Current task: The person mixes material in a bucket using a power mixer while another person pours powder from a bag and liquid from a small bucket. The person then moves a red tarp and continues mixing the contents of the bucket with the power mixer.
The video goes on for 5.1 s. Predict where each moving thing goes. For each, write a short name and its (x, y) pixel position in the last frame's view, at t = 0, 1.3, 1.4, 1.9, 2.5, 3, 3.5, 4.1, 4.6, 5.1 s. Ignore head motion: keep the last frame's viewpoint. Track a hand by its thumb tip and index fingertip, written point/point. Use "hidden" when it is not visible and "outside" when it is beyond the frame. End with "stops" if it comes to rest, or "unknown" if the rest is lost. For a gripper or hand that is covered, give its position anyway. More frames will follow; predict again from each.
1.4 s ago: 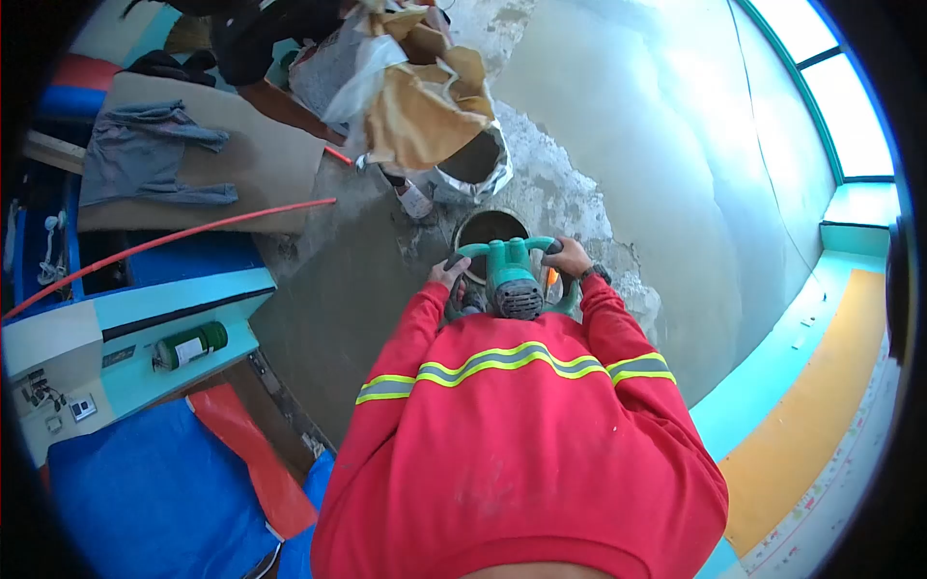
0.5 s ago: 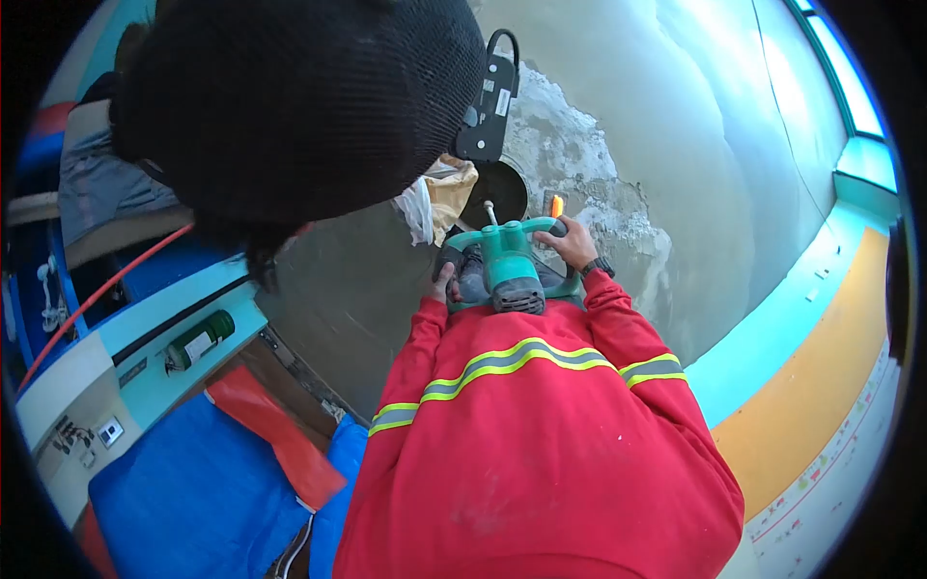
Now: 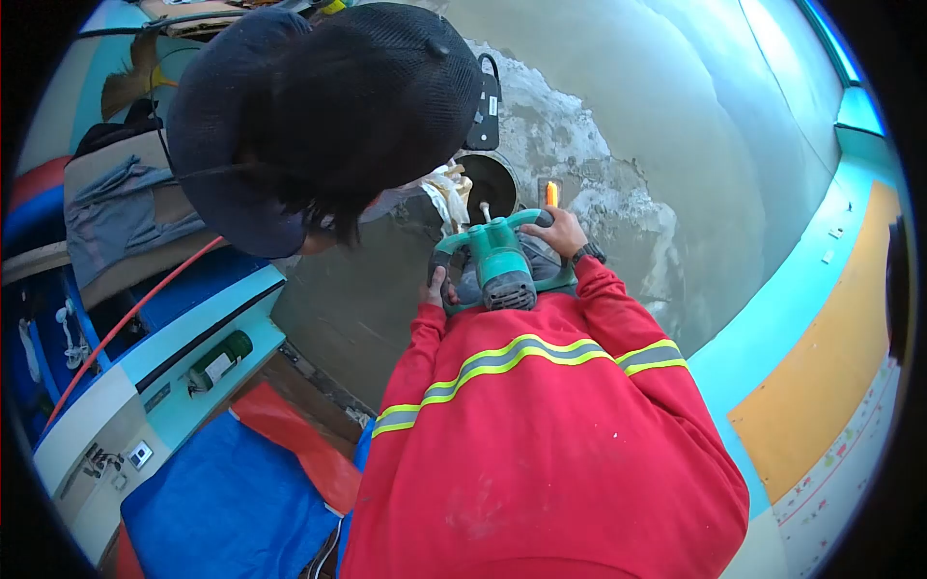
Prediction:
green power mixer: (500, 261) (507, 265) (507, 264) (505, 267) (492, 270) (478, 266) (470, 261) stops
left hand: (437, 266)/(446, 279) (442, 271)/(452, 283) (442, 270)/(453, 282) (441, 275)/(452, 286) (433, 287)/(448, 293) (427, 294)/(448, 299) (423, 292)/(448, 303) (421, 293)/(446, 301) (412, 293)/(430, 278) (415, 292)/(434, 277)
right hand: (525, 228)/(541, 218) (535, 235)/(554, 226) (534, 233)/(552, 223) (533, 234)/(550, 224) (510, 231)/(529, 218) (487, 229)/(507, 209) (473, 224)/(494, 203) (458, 224)/(476, 201) (461, 222)/(474, 199) (466, 221)/(485, 202)

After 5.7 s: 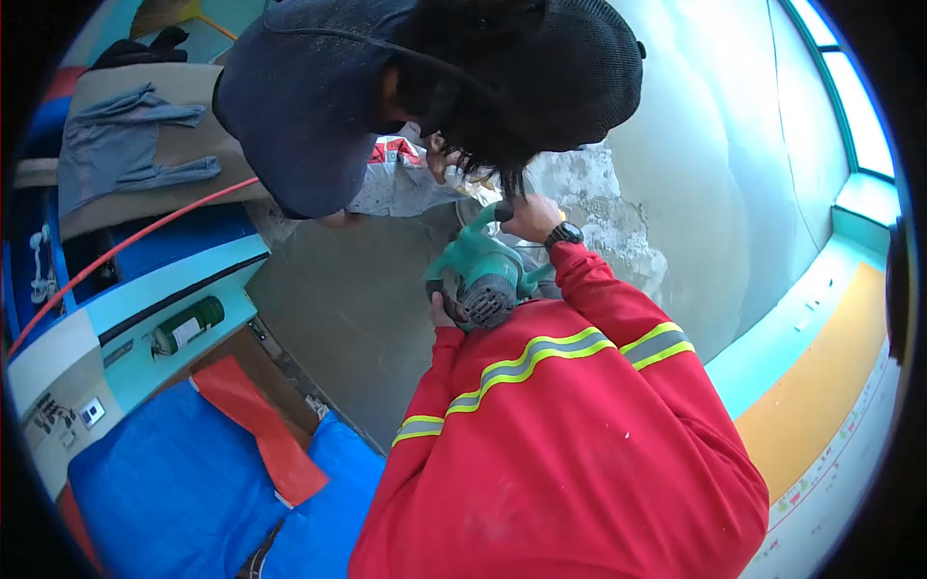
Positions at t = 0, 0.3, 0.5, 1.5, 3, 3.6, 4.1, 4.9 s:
green power mixer: (482, 269) (486, 273) (496, 273) (507, 266) (507, 264) (518, 251) (518, 230) (515, 263)
left hand: (426, 293)/(452, 300) (431, 298)/(454, 314) (437, 284)/(454, 302) (446, 260)/(450, 277) (448, 260)/(449, 271) (470, 253)/(459, 255) (465, 244)/(458, 241) (454, 259)/(443, 255)
right hand: (505, 223)/(512, 209) (509, 229)/(513, 213) (525, 231)/(531, 213) (546, 247)/(557, 232) (547, 243)/(558, 229) (557, 228)/(567, 214) (559, 225)/(566, 211) (566, 243)/(575, 228)

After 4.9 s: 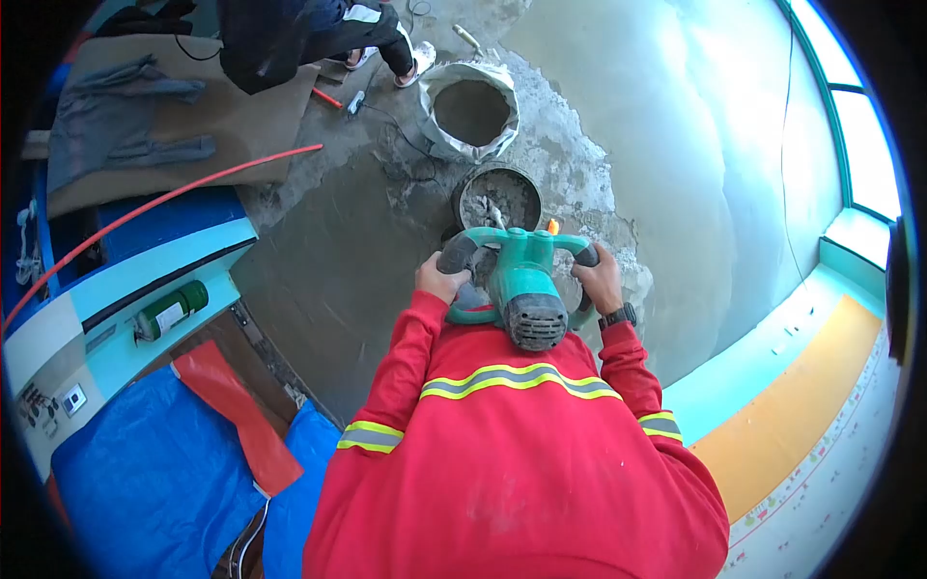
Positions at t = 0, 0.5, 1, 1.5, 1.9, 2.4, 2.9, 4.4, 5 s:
green power mixer: (524, 281) (527, 290) (492, 272) (497, 261) (496, 252) (499, 247) (508, 237) (500, 246) (487, 265)
left hand: (464, 271)/(454, 267) (459, 270)/(446, 266) (442, 257)/(432, 254) (444, 249)/(425, 232) (444, 242)/(430, 210) (446, 238)/(428, 209) (457, 236)/(440, 214) (442, 247)/(436, 243) (443, 231)/(441, 220)
right hand: (576, 266)/(584, 251) (585, 271)/(593, 251) (542, 254)/(551, 242) (544, 247)/(557, 235) (544, 239)/(564, 227) (542, 236)/(554, 226) (554, 232)/(564, 219) (551, 236)/(559, 223) (533, 278)/(546, 274)

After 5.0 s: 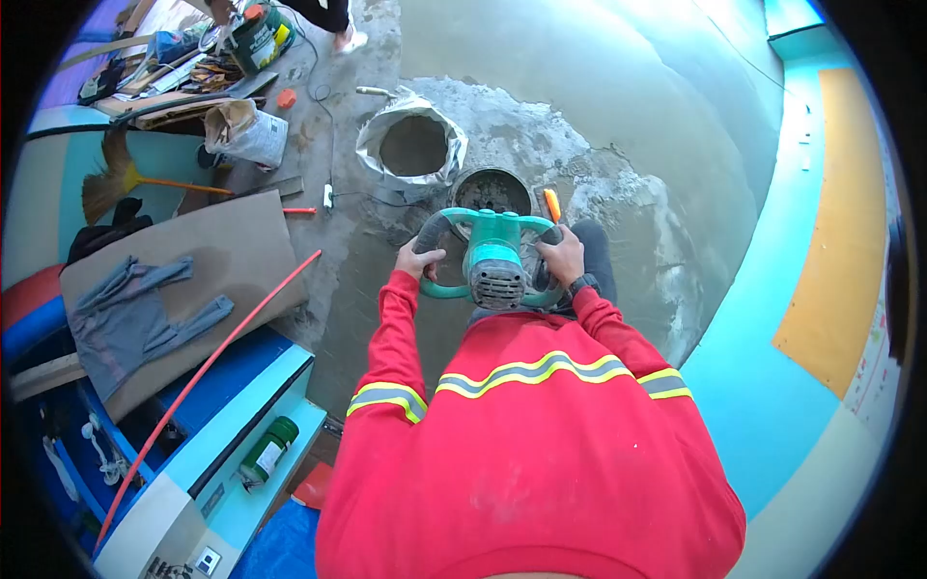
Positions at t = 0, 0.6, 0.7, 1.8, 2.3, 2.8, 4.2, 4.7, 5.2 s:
green power mixer: (495, 256) (489, 261) (490, 260) (483, 273) (481, 278) (474, 279) (475, 268) (473, 284) (470, 286)
left hand: (443, 252)/(436, 245) (438, 264)/(431, 262) (437, 264)/(430, 261) (444, 300)/(441, 304) (452, 309)/(449, 314) (449, 310)/(448, 316) (448, 305)/(445, 310) (444, 313)/(441, 317) (446, 316)/(444, 323)
right hand: (540, 242)/(549, 233) (535, 245)/(541, 233) (537, 245)/(543, 234) (518, 230)/(520, 214) (507, 229)/(507, 211) (496, 230)/(493, 210) (504, 225)/(505, 204) (504, 239)/(505, 219) (492, 235)/(490, 213)

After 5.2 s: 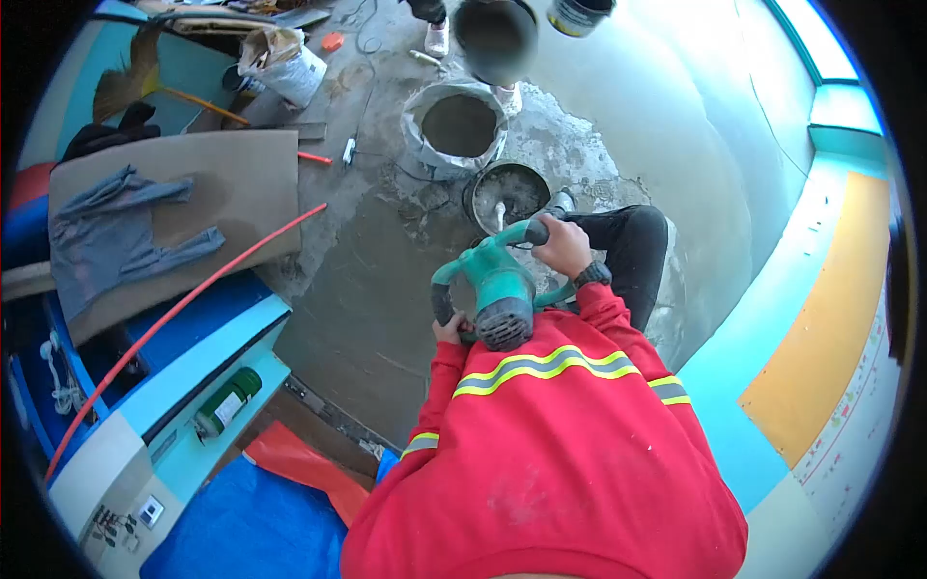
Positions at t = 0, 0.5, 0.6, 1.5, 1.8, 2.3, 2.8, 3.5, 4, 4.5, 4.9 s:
green power mixer: (498, 288) (513, 282) (515, 281) (523, 282) (516, 283) (521, 280) (534, 284) stops
left hand: (462, 311)/(458, 317) (464, 298)/(459, 301) (465, 297)/(460, 300) (466, 283)/(458, 282) (461, 293)/(456, 297) (466, 293)/(461, 296) (475, 279)/(469, 276) (470, 288)/(462, 287) (471, 283)/(464, 283) stops
right hand: (538, 245)/(541, 223) (556, 248)/(562, 227) (561, 250)/(567, 229) (572, 264)/(580, 249) (563, 256)/(570, 237) (564, 255)/(573, 232) (578, 271)/(586, 258) (571, 264)/(578, 247) (574, 261)/(582, 246) stops

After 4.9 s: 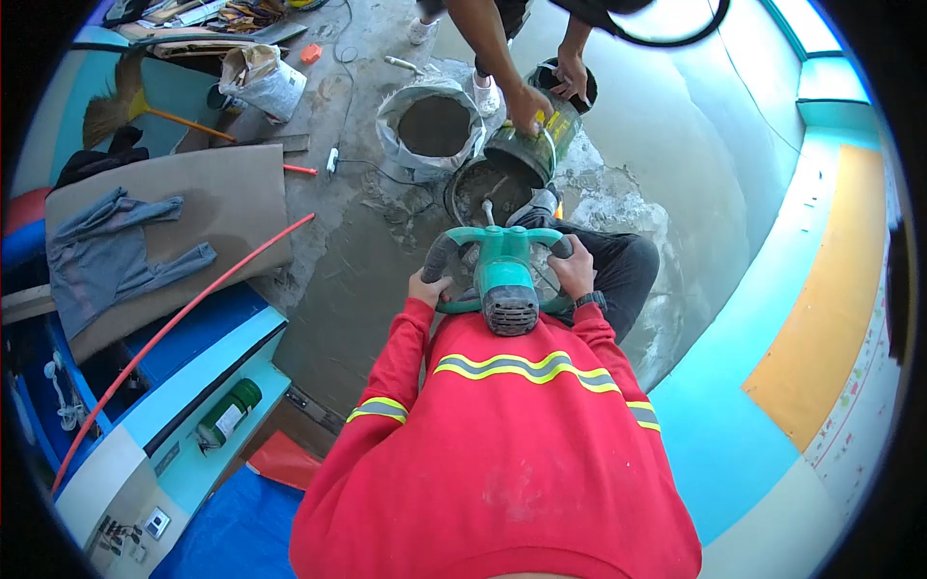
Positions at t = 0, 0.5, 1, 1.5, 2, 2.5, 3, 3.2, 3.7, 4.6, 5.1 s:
green power mixer: (505, 274) (505, 272) (508, 282) (510, 302) (504, 274) (489, 267) (486, 263) (483, 263) (489, 272) (496, 276) (487, 274)
left hand: (449, 279)/(441, 276) (449, 278)/(441, 278) (447, 282)/(440, 278) (440, 299)/(432, 293) (438, 276)/(431, 275) (434, 273)/(426, 272) (437, 278)/(429, 278) (440, 285)/(434, 288) (445, 292)/(439, 295) (446, 287)/(440, 286) (441, 295)/(438, 291)
right hand: (550, 256)/(559, 240) (549, 256)/(557, 239) (556, 265)/(562, 247) (568, 275)/(574, 253) (552, 250)/(558, 235) (534, 243)/(543, 224) (527, 235)/(534, 214) (521, 226)/(528, 208) (526, 238)/(532, 213) (534, 252)/(541, 231) (525, 243)/(531, 219)

